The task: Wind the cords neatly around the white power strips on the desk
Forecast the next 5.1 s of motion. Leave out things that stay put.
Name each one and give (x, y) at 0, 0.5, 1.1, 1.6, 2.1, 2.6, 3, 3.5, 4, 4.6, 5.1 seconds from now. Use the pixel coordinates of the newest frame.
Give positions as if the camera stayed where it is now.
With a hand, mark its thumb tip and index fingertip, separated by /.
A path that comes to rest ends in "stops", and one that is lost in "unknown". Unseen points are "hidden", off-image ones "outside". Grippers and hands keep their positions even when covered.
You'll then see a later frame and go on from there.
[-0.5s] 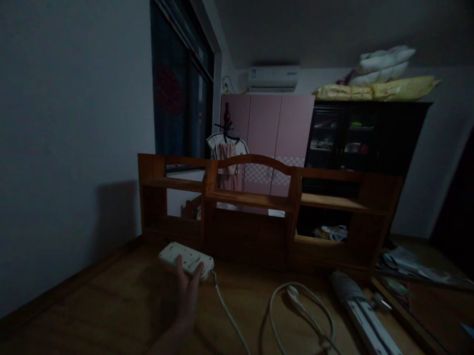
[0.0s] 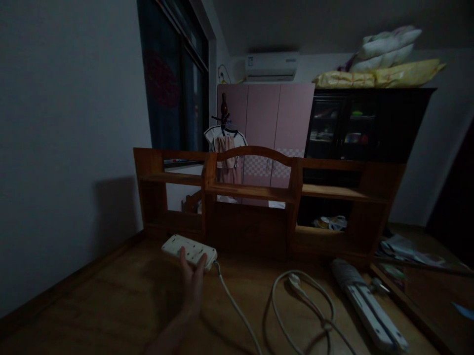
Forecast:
white power strip with cord: (190, 252) (190, 243) (192, 229) (246, 275) (251, 301) (256, 309) (245, 283) (223, 260) (219, 259) (248, 273) (242, 289)

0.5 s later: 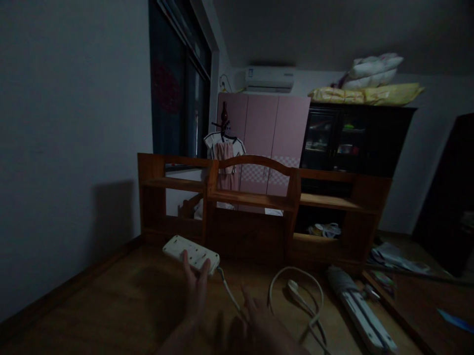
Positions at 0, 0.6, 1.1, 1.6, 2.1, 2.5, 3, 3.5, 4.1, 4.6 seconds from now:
white power strip with cord: (195, 250) (198, 237) (251, 282) (255, 307) (260, 315) (247, 290) (225, 268) (222, 266) (252, 280) (247, 296)
right hand: (245, 331)/(238, 287) (304, 332)/(303, 343) (283, 237)/(300, 237) (282, 246)/(286, 249) (278, 250)/(280, 252) (261, 241)/(256, 246) (251, 256)/(247, 257) (254, 257)/(256, 260) (281, 239)/(273, 240) (269, 249)/(264, 250)

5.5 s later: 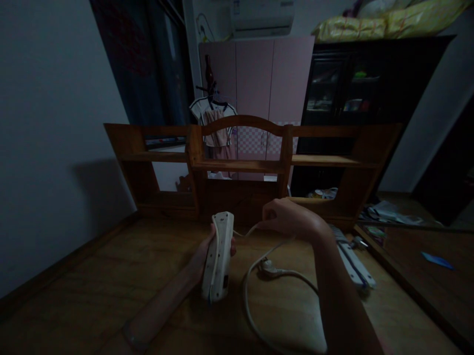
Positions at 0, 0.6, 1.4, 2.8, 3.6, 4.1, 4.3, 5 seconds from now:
white power strip with cord: (218, 256) (219, 261) (214, 253) (239, 262) (218, 253) (208, 250) (220, 267) (216, 259)
left hand: (219, 228)/(232, 237) (218, 229)/(233, 241) (217, 225)/(226, 234) (244, 260)/(244, 253) (224, 232)/(225, 233) (204, 221)/(221, 233) (220, 234)/(233, 257) (215, 227)/(231, 243)
right hand: (259, 227)/(267, 228) (246, 244)/(248, 239) (240, 234)/(236, 238) (235, 228)/(236, 231) (242, 239)/(243, 236) (235, 229)/(237, 235) (241, 234)/(234, 229) (238, 234)/(233, 237)

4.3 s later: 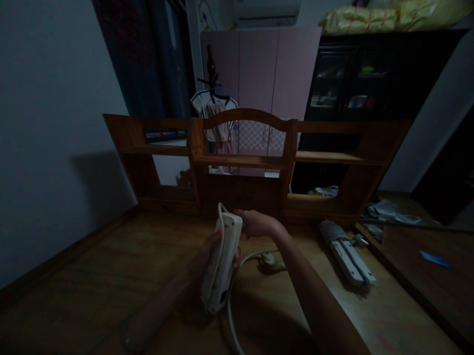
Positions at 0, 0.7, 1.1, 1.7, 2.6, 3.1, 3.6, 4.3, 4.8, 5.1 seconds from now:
white power strip with cord: (221, 261) (217, 254) (210, 243) (211, 242) (233, 249) (233, 251) (235, 254) (239, 259) (218, 244) (214, 246)
left hand: (222, 229)/(235, 252) (217, 222)/(232, 238) (213, 215)/(223, 225) (221, 221)/(220, 218) (241, 257)/(238, 245) (241, 258)/(240, 248) (243, 261)/(243, 255) (246, 267)/(250, 259) (225, 234)/(226, 233) (216, 221)/(220, 221)
right hand: (242, 229)/(236, 224) (239, 229)/(234, 232) (238, 222)/(240, 226) (244, 211)/(245, 216) (229, 233)/(230, 228) (212, 226)/(233, 229) (208, 222)/(234, 233) (214, 238)/(225, 243) (223, 220)/(232, 229) (227, 218)/(229, 224)

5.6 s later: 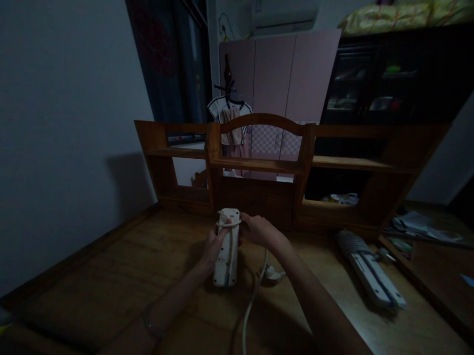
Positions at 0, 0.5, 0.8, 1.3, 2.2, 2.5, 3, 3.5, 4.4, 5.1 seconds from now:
white power strip with cord: (227, 248) (226, 246) (226, 247) (229, 246) (223, 240) (224, 243) (224, 243) (216, 233) (211, 229) (242, 259)
left hand: (231, 224)/(231, 225) (232, 224)/(231, 220) (233, 222)/(230, 217) (242, 228)/(236, 219) (234, 223)/(228, 214) (232, 222)/(232, 219) (231, 221)/(232, 221) (224, 214)/(217, 208) (223, 216)/(207, 208) (250, 261)/(261, 251)
right hand: (241, 229)/(239, 219) (232, 225)/(241, 221) (235, 219)/(242, 224) (240, 221)/(240, 222) (239, 216)/(236, 218) (245, 217)/(241, 217) (244, 222)/(247, 228) (257, 220)/(257, 224) (268, 230)/(266, 235) (264, 252)/(265, 252)

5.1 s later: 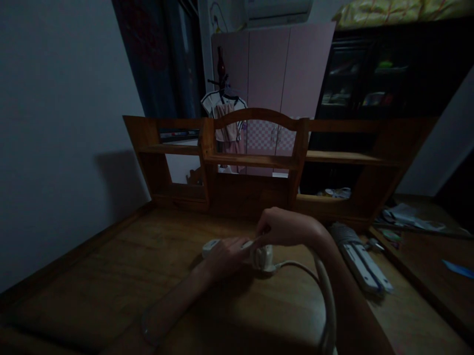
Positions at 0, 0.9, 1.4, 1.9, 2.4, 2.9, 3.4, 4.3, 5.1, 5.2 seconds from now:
white power strip with cord: (237, 253) (240, 235) (210, 230) (217, 236) (214, 230) (215, 232) (215, 230) (218, 234) (223, 256) (222, 263)
left hand: (245, 255)/(256, 245) (246, 243)/(238, 217) (220, 214)/(214, 207) (219, 215)/(226, 219) (213, 210)/(223, 214) (213, 211)/(223, 214) (222, 215)/(220, 212) (224, 215)/(228, 218) (244, 236)/(239, 234) (247, 242)/(243, 240)
right hand: (258, 245)/(260, 245) (256, 223)/(253, 223) (258, 210)/(256, 191) (262, 205)/(249, 183) (299, 176)/(306, 182) (273, 181)/(273, 194) (288, 182)/(282, 181) (257, 210)/(266, 211) (237, 227)/(239, 230) (237, 232)/(238, 233)

